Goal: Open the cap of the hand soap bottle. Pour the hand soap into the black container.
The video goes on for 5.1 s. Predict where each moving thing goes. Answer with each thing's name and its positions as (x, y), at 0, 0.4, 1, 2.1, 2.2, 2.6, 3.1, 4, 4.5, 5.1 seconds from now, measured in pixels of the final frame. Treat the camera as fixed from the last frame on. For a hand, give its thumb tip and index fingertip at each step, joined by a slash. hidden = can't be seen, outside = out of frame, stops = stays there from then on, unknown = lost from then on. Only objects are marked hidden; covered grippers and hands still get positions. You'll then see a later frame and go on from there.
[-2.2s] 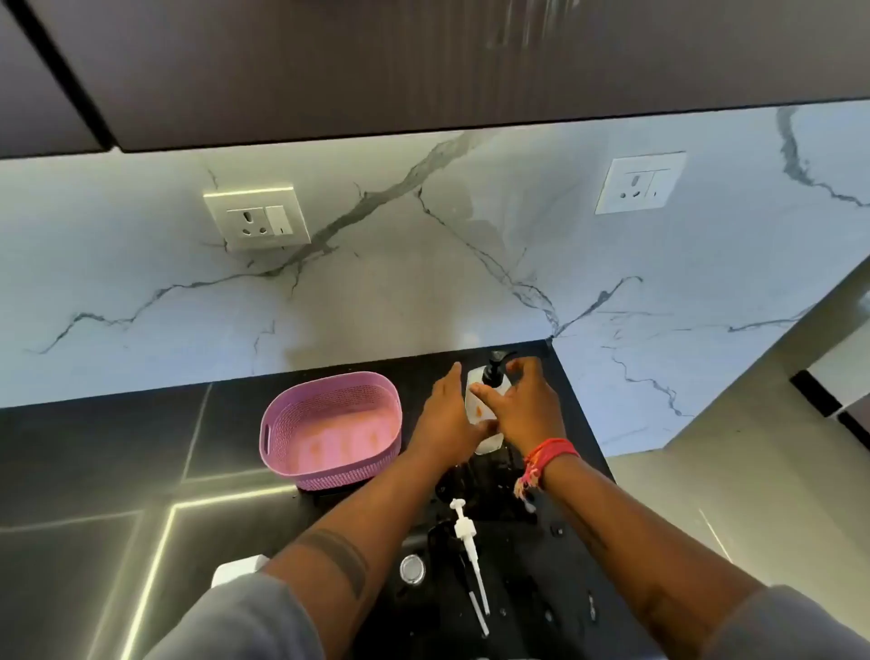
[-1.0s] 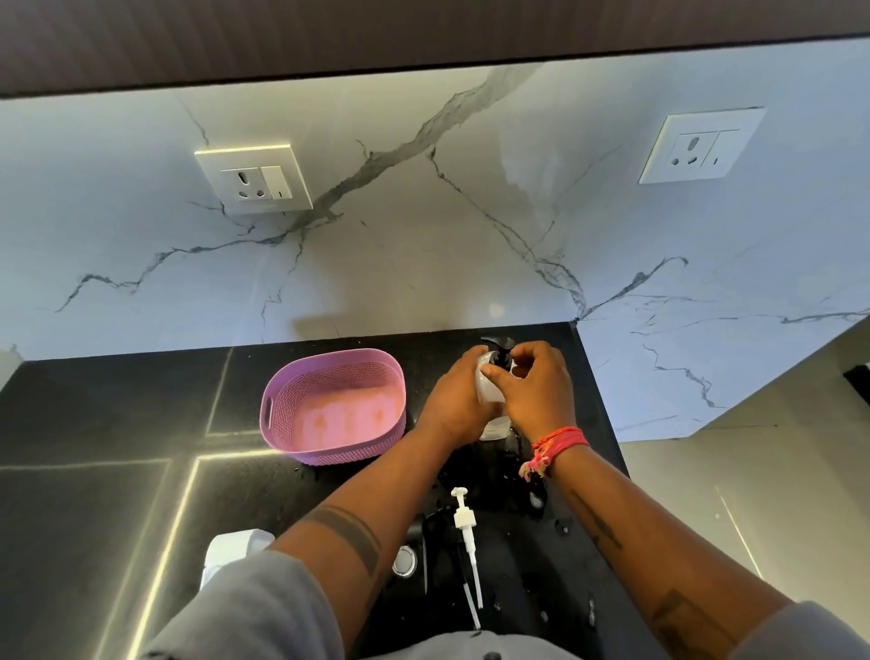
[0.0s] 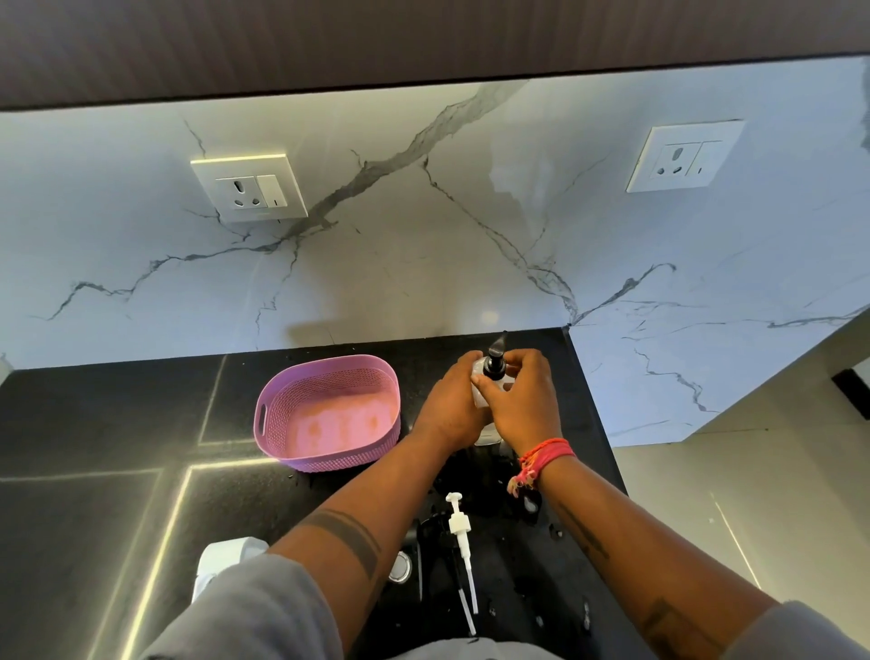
clear hand soap bottle with orange label: (485, 403) (485, 402) (487, 404) (492, 403) (492, 404) (480, 410) (459, 462) (463, 576) (470, 578) (471, 579)
black pump cap with long tube: (495, 365) (493, 363) (494, 363) (526, 448) (524, 453) stops
left hand: (505, 398)/(492, 359) (505, 406)/(491, 358) (506, 405)/(493, 356) (496, 424)/(481, 363) (496, 427)/(480, 363) (488, 435)/(466, 366) (466, 506)/(448, 411) (401, 622)/(400, 506) stops
right hand: (479, 371)/(502, 353) (485, 372)/(498, 353) (484, 372)/(494, 353) (513, 444)/(530, 442) (517, 456)/(536, 451) (500, 471)/(528, 419) (432, 505)/(461, 421) (438, 624)/(452, 526) (447, 628)/(452, 523) (447, 635)/(450, 524)

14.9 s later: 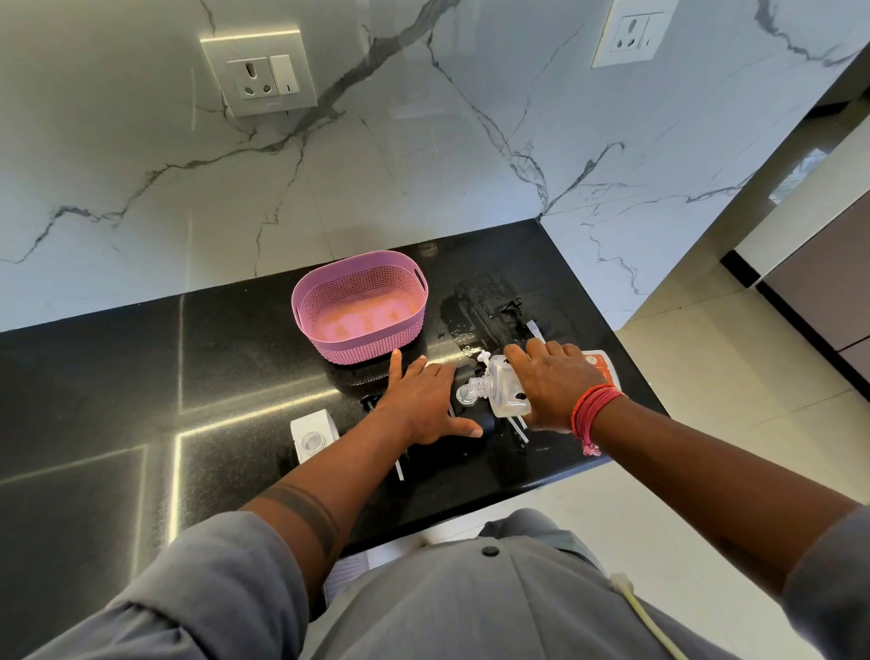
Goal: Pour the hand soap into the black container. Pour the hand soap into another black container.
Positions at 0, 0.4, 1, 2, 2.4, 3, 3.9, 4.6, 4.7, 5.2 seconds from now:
clear hand soap bottle with orange label: (536, 384) (534, 383) (534, 383) (534, 384) (534, 384) (535, 384) (517, 393) (534, 395) (533, 391) (514, 381)
black square dispenser container: (466, 408) (466, 408) (466, 408) (466, 408) (466, 408) (466, 408) (466, 408) (467, 379) (465, 366) (457, 360)
left hand: (484, 427)/(452, 358) (484, 427)/(452, 358) (484, 427)/(452, 358) (484, 427)/(452, 359) (484, 427)/(452, 360) (484, 427)/(452, 359) (483, 428)/(447, 355) (477, 409)/(456, 329) (477, 396)/(453, 317) (467, 387)/(446, 313)
right hand: (520, 421)/(507, 350) (521, 421)/(507, 349) (521, 421)/(507, 350) (520, 420)/(506, 349) (520, 420)/(506, 349) (522, 420)/(507, 349) (509, 434)/(516, 363) (510, 428)/(531, 362) (509, 425)/(531, 359) (494, 416)/(510, 346)

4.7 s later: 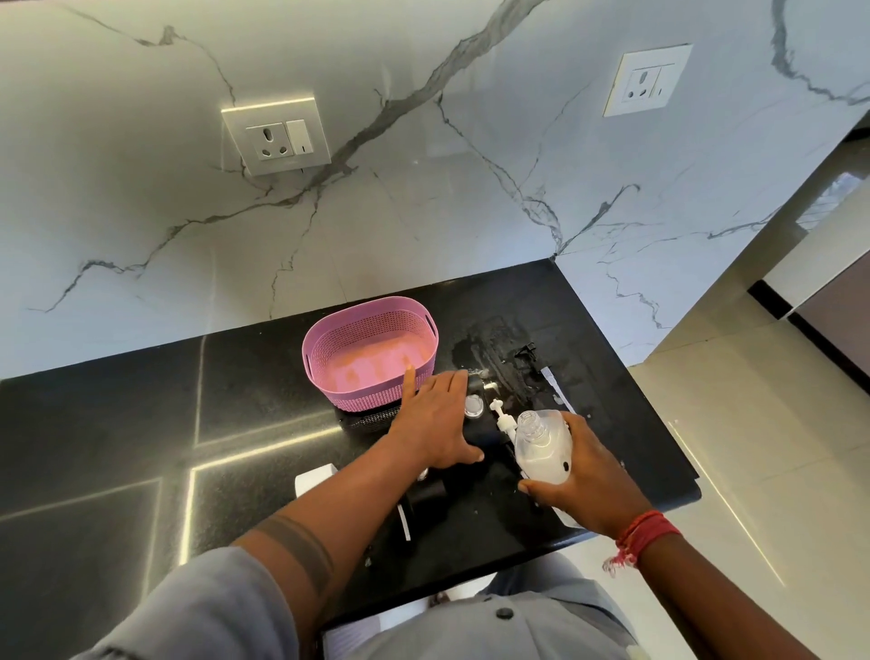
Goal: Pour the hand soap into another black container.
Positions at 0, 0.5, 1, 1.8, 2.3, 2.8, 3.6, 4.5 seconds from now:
clear hand soap bottle with orange label: (545, 452) (525, 441) (509, 438) (491, 459) (487, 463) (493, 460) stops
black square dispenser container: (474, 420) (467, 412) (468, 402) stops
left hand: (487, 453)/(463, 367) (477, 441)/(456, 362) (469, 435)/(432, 381) (451, 509)/(392, 429) stops
right hand: (521, 488)/(543, 417) (504, 480)/(521, 402) (503, 480)/(498, 404) (479, 499)/(473, 422) (465, 505)/(465, 428) (470, 496)/(463, 421) (470, 480)/(460, 414) (473, 483)/(461, 412)

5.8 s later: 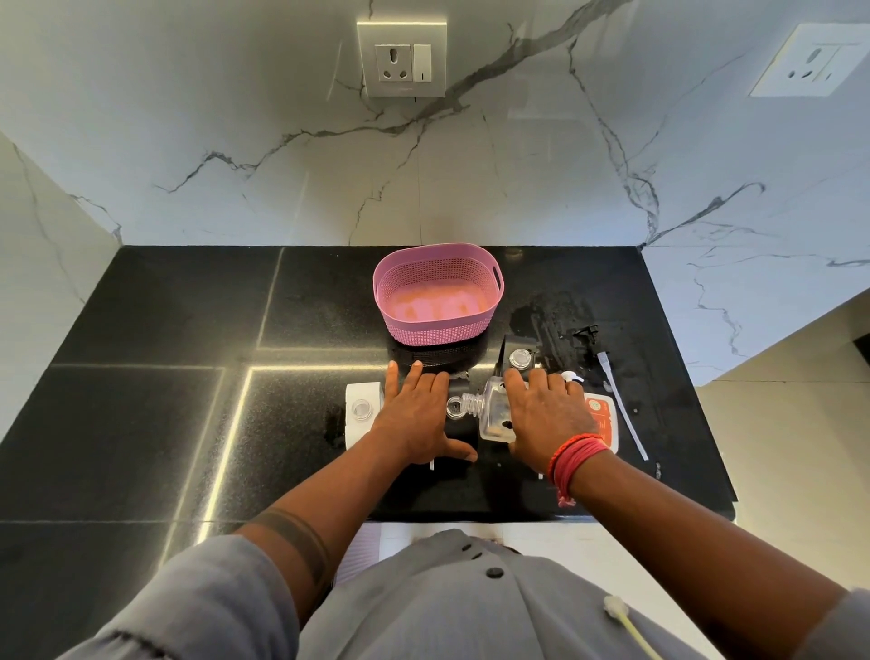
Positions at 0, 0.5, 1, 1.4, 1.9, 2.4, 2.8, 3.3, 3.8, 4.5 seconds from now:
right hand: (512, 426)/(512, 367) (512, 427)/(512, 370) (515, 422)/(513, 369) (517, 416)/(513, 368) stops

